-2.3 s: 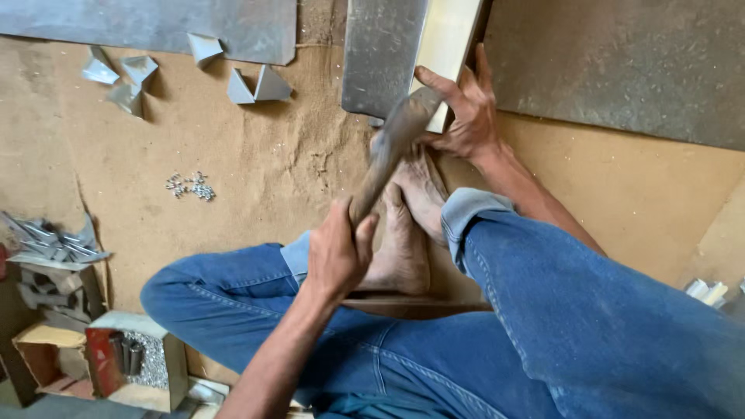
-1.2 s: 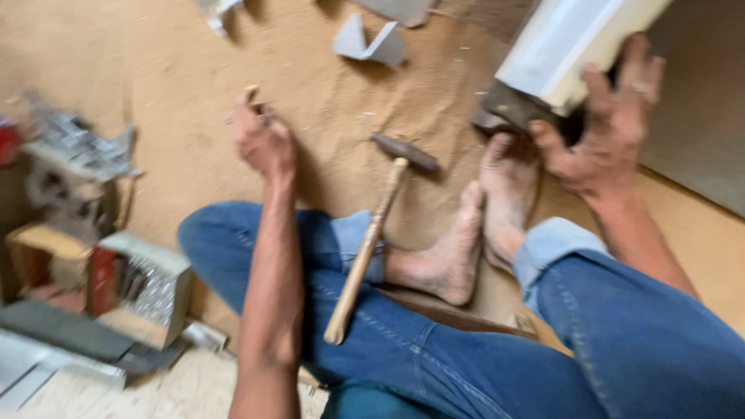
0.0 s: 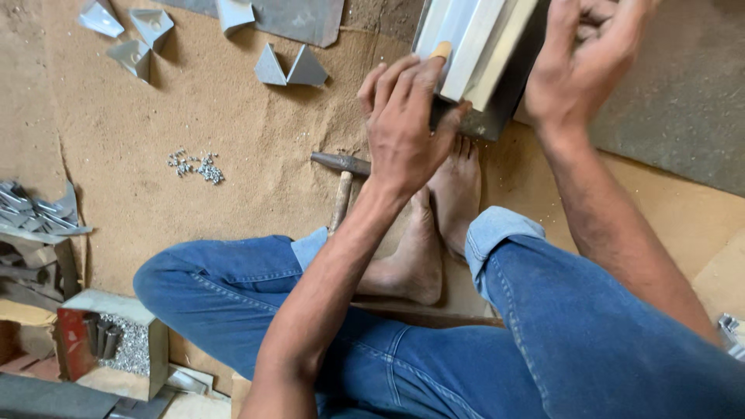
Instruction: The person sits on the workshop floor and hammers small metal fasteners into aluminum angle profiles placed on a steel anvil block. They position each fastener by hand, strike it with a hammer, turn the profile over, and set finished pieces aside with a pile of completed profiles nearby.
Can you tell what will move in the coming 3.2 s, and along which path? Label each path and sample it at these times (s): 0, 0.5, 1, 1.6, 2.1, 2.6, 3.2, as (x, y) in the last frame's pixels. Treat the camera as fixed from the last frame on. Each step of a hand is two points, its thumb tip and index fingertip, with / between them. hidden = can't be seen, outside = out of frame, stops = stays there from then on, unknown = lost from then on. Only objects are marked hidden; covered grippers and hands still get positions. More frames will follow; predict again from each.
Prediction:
wooden-handled hammer: (340, 209) (340, 209) (340, 209) (340, 209) (366, 211) (358, 177) (331, 350)
cream folded metal profile: (471, 47) (404, 68) (423, 68) (412, 65) (405, 65) (400, 69) (402, 77)
left hand: (466, 105)/(438, 50) (392, 111)/(361, 64) (409, 117)/(387, 77) (374, 185)/(348, 145) (359, 239)/(344, 225) (363, 210)/(342, 208) (369, 251)/(355, 244)

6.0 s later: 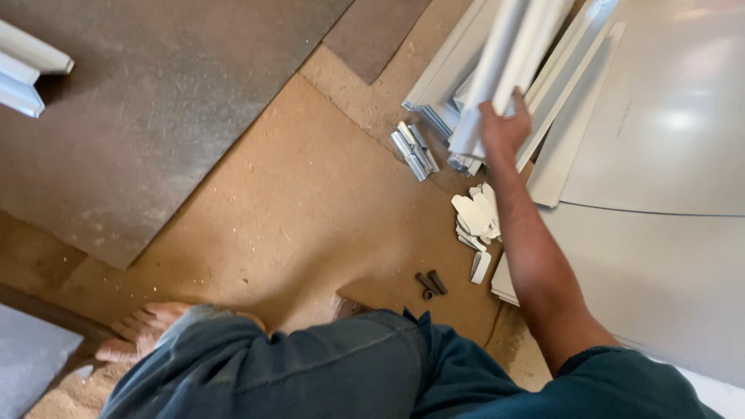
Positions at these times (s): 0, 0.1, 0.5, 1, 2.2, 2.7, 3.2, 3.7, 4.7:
cream folded metal profile: (510, 64) (532, 62) (510, 49) (510, 49) hidden hidden hidden hidden hidden
cream folded metal profile: (26, 64) (26, 64) (26, 64) (26, 64) outside outside outside (44, 205) (44, 205)
small metal corner bracket: hidden hidden hidden hidden outside outside outside outside (64, 388)
right hand: (481, 102)/(517, 84) (501, 98)/(536, 85) (483, 100)/(522, 84) (115, 22)/outside outside unknown

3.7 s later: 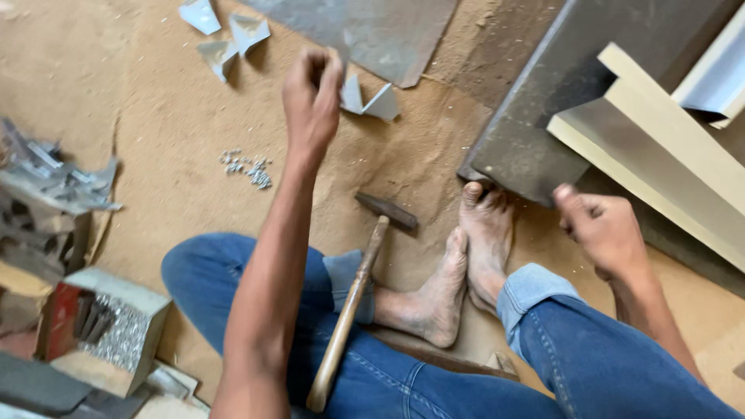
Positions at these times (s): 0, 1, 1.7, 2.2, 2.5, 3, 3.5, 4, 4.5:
wooden-handled hammer: (360, 285) (360, 285) (360, 285) (360, 285) (360, 285) (393, 187) (383, 147) (366, 258) (364, 268)
cream folded metal profile: (663, 157) (663, 157) (652, 202) (660, 187) (664, 189) (657, 165) (665, 159) (605, 121) (576, 88)
small metal corner bracket: (332, 61) (515, 219) (462, 124) (469, 127) hidden hidden hidden hidden hidden
left hand: (346, 60)/(346, 59) (493, 248)/(515, 210) (460, 151)/(468, 104) (460, 146)/(472, 102) (439, 164)/(418, 118) (399, 217)/(381, 178) (401, 139)/(402, 140) (376, 234)/(366, 220) (272, 157)/(273, 147)
right hand: (563, 192)/(568, 198) (504, 241)/(484, 220) (485, 171)/(525, 126) (477, 158)/(519, 108) (444, 144)/(468, 93) (437, 112)/(466, 67) (441, 112)/(466, 72) (451, 111)/(478, 82) (496, 144)/(565, 75)

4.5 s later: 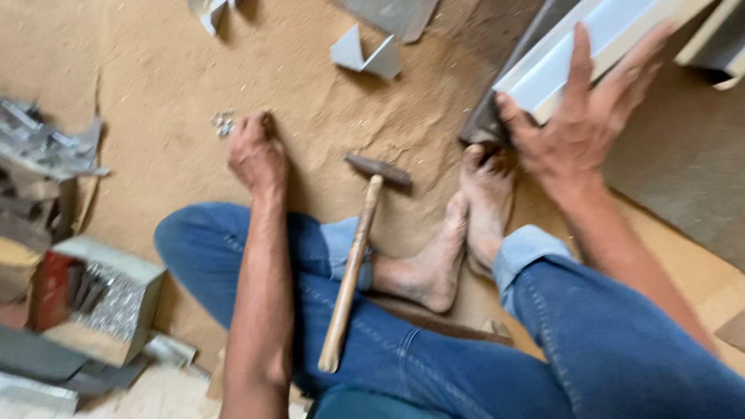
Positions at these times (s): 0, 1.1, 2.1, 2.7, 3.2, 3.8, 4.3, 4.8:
wooden-handled hammer: (357, 250) (357, 250) (484, 243) (491, 218) (524, 214) (526, 332) (395, 259) (419, 198)
cream folded metal profile: (588, 47) (609, 132) (575, 118) (565, 116) (555, 105) (548, 119) (543, 90) (535, 98)
left hand: (265, 123)/(265, 111) (517, 159)/(526, 149) (430, 251)/(420, 227) (423, 237)/(414, 220) (444, 220)/(430, 206) (446, 238)/(438, 221) (347, 227)/(335, 222) (245, 137)/(242, 133)
right hand: (502, 107)/(580, 29) (532, 179)/(590, 136) (492, 150)/(548, 118) (487, 143)/(539, 117) (488, 145)/(521, 100) (484, 151)/(523, 102) (487, 148)/(510, 106) (501, 150)/(536, 102)

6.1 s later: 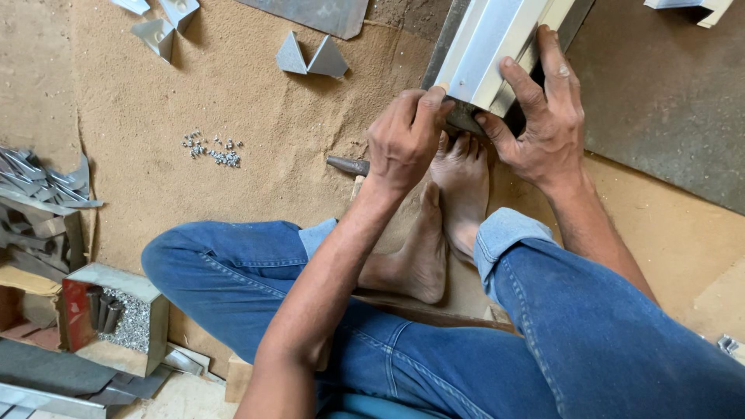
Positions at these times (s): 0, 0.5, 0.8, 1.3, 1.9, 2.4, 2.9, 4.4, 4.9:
wooden-handled hammer: (355, 184) (355, 184) (355, 184) (355, 184) (344, 240) (385, 213) (388, 181) (355, 202) (463, 181)
cream folded metal profile: (498, 49) (515, 41) (468, 48) (460, 50) (454, 55) (438, 69) (436, 70) hidden hidden
left hand: (446, 105)/(436, 87) (497, 114)/(467, 49) (436, 120)/(403, 62) (429, 117)/(417, 78) (378, 202)/(355, 166) (375, 236)/(356, 221) (374, 216)/(353, 205) (373, 226)/(361, 222) (457, 198)/(434, 176)
right hand: (474, 119)/(506, 62) (584, 25)/outside outside/(532, 21) outside/(520, 5) (440, 131)/(454, 57) (451, 127)/(455, 58) (452, 116)/(456, 64) unknown

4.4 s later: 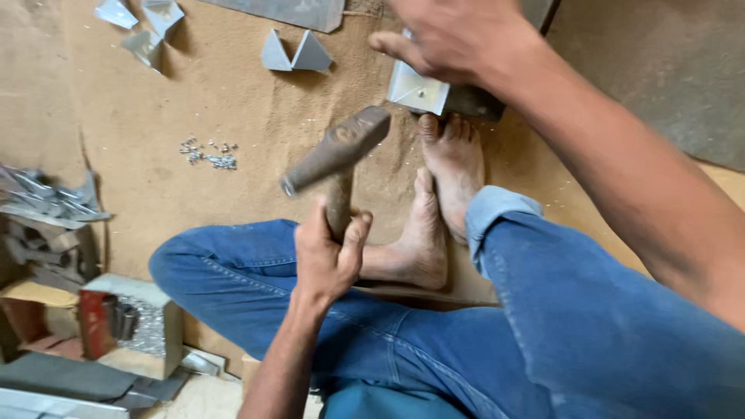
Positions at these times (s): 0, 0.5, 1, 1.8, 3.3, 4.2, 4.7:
wooden-handled hammer: (338, 192) (429, 158) (394, 181) (309, 248) (309, 248) (309, 248) (322, 159)
cream folded metal profile: hidden hidden (487, 37) outside (584, 31) (573, 26) (580, 34)
small metal corner bracket: (162, 15) (162, 15) (162, 15) (178, 19) (301, 58) (364, 36) hidden
left hand: (361, 215)/(350, 212) (433, 179)/(410, 159) (404, 195)/(389, 181) (193, 19)/(193, 15) (358, 83)/(320, 24) (388, 75)/(365, 44) (342, 188)/(320, 155)

